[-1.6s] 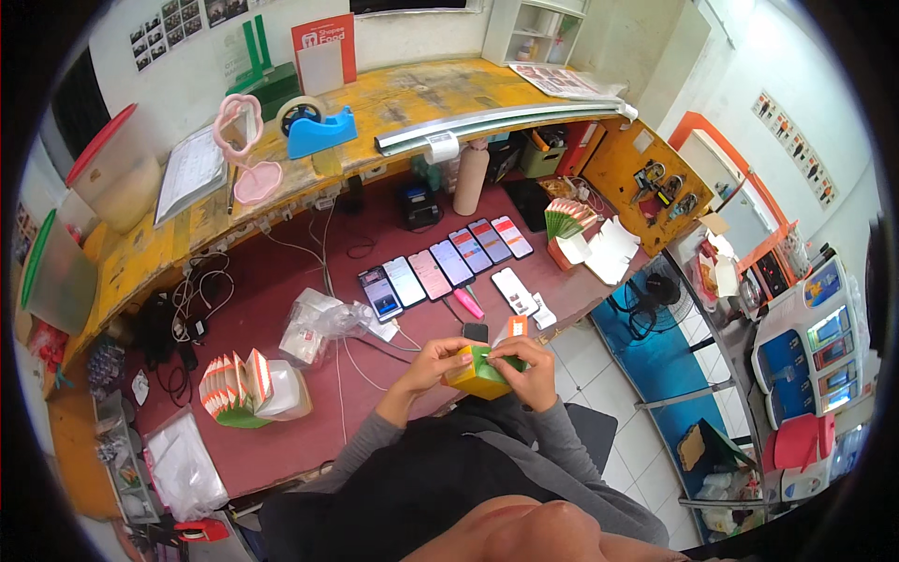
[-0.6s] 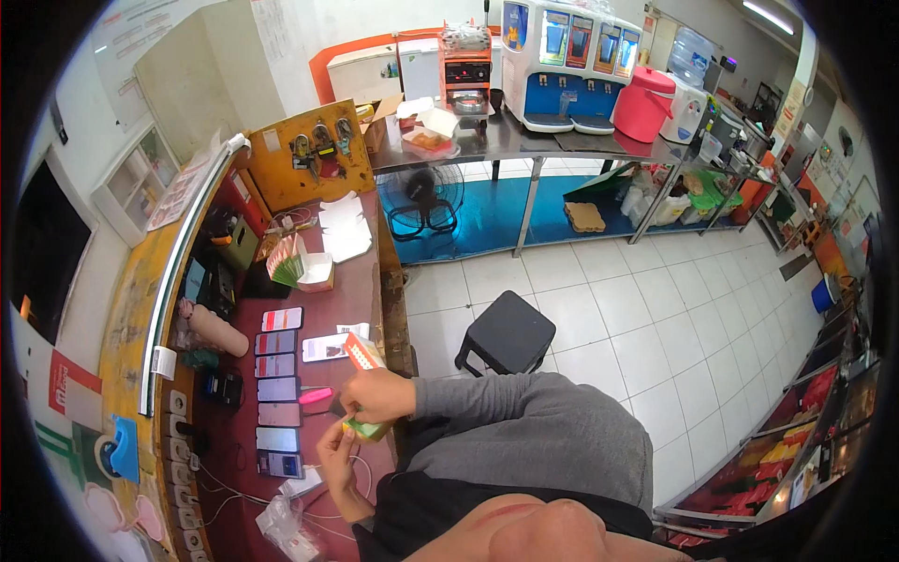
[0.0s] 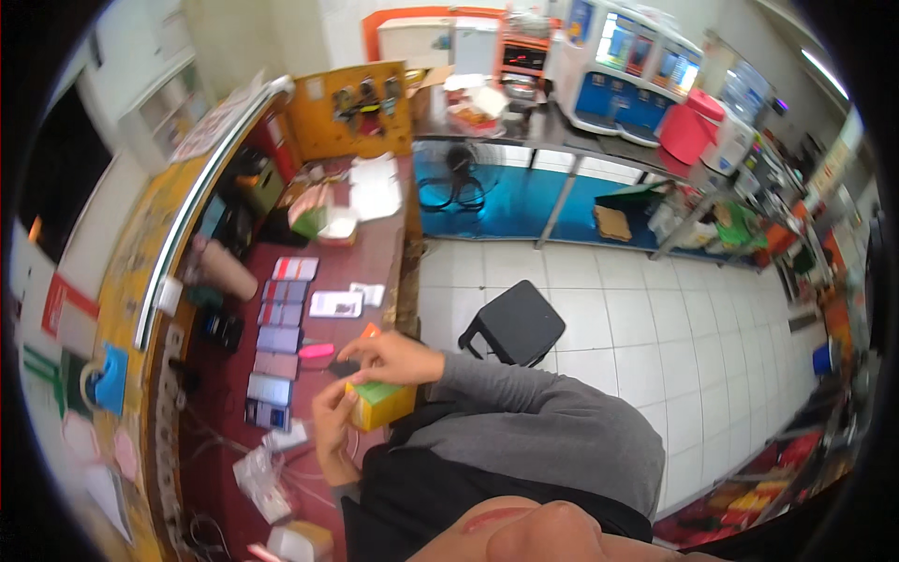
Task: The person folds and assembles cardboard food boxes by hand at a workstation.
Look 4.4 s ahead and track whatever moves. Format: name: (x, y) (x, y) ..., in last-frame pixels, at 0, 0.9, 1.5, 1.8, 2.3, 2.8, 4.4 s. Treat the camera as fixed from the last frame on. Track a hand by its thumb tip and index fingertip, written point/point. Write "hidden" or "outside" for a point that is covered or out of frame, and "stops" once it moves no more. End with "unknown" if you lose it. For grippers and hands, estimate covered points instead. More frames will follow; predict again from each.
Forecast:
yellow, green and orange cardboard food box: (379, 396) (334, 377) (311, 369) (386, 316) (424, 311) (399, 340) (356, 441)
left hand: (356, 392)/(358, 378) (333, 386)/(331, 386) (324, 374)/(320, 370) (396, 324)/(395, 319) (437, 328)/(437, 318) (422, 371)/(414, 357) (363, 447)/(345, 419)
right hand: (359, 387)/(342, 363) (354, 389)/(343, 373) (339, 362)/(336, 358) (422, 323)/(420, 316) (457, 333)/(460, 330) (430, 318)/(443, 302) (348, 429)/(337, 423)

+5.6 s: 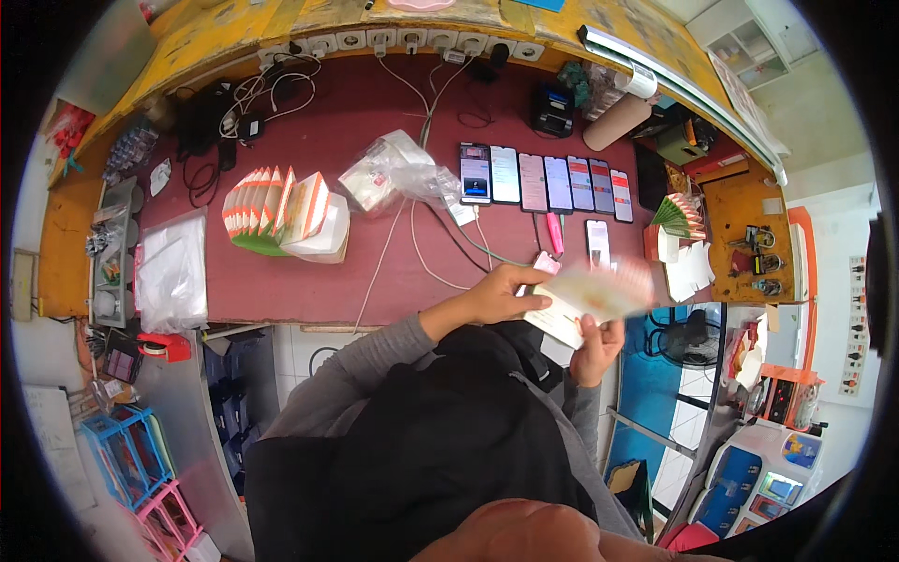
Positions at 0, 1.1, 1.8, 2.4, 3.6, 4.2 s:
yellow, green and orange cardboard food box: (587, 298) (356, 187) (293, 207) (315, 207) (327, 217) (327, 217)
stack of nested folded food boxes: (287, 216) (254, 222) (253, 229) (272, 214) (363, 215) (456, 230)
left hand: (548, 299)/(563, 285) (226, 224)/(204, 211) (198, 238)/(192, 231) (213, 213)/(204, 207) (368, 235)/(301, 234) (568, 237)/(540, 218)
right hand: (597, 314)/(591, 309) (357, 308)/(353, 218) (296, 274)/(267, 218) (336, 275)/(319, 222) (658, 277)/(668, 273) (663, 275)/(666, 270)

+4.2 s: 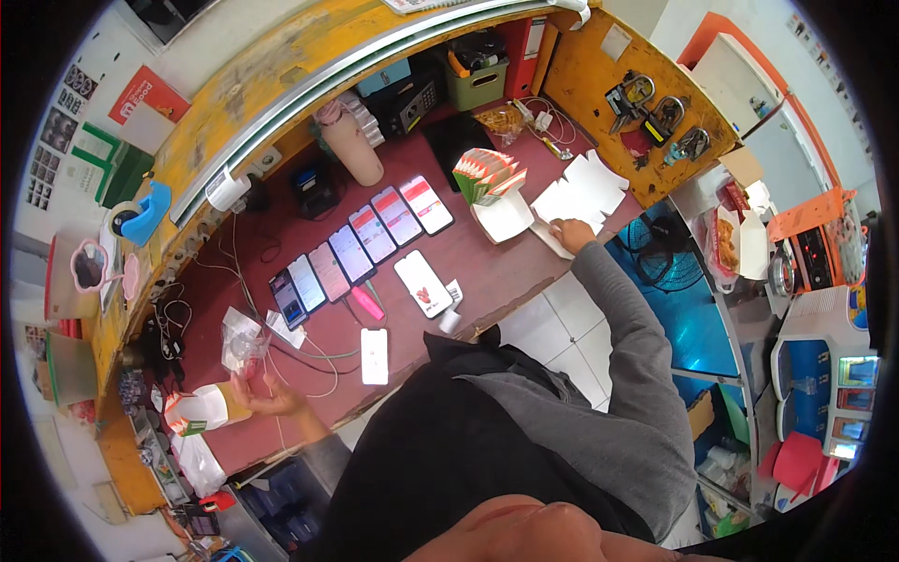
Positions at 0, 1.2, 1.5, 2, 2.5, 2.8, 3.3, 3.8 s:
yellow, green and orange cardboard food box: (573, 208) (555, 222) (487, 248) (407, 269) (396, 264) (385, 266) (419, 258) (423, 242)
left hand: (262, 375)/(234, 379) (455, 282)/(426, 252) (471, 267)/(472, 257) (422, 256)/(419, 255) (432, 269)/(423, 259) (428, 265)/(415, 252) (446, 257)/(439, 238) (416, 258)/(416, 245)
right hand: (550, 233)/(555, 223) (582, 216)/(582, 219) (510, 260)/(509, 222) (457, 237)/(455, 232) (447, 255)/(440, 253) (437, 265)/(436, 256) (447, 281)/(459, 267) (451, 287)/(450, 258)

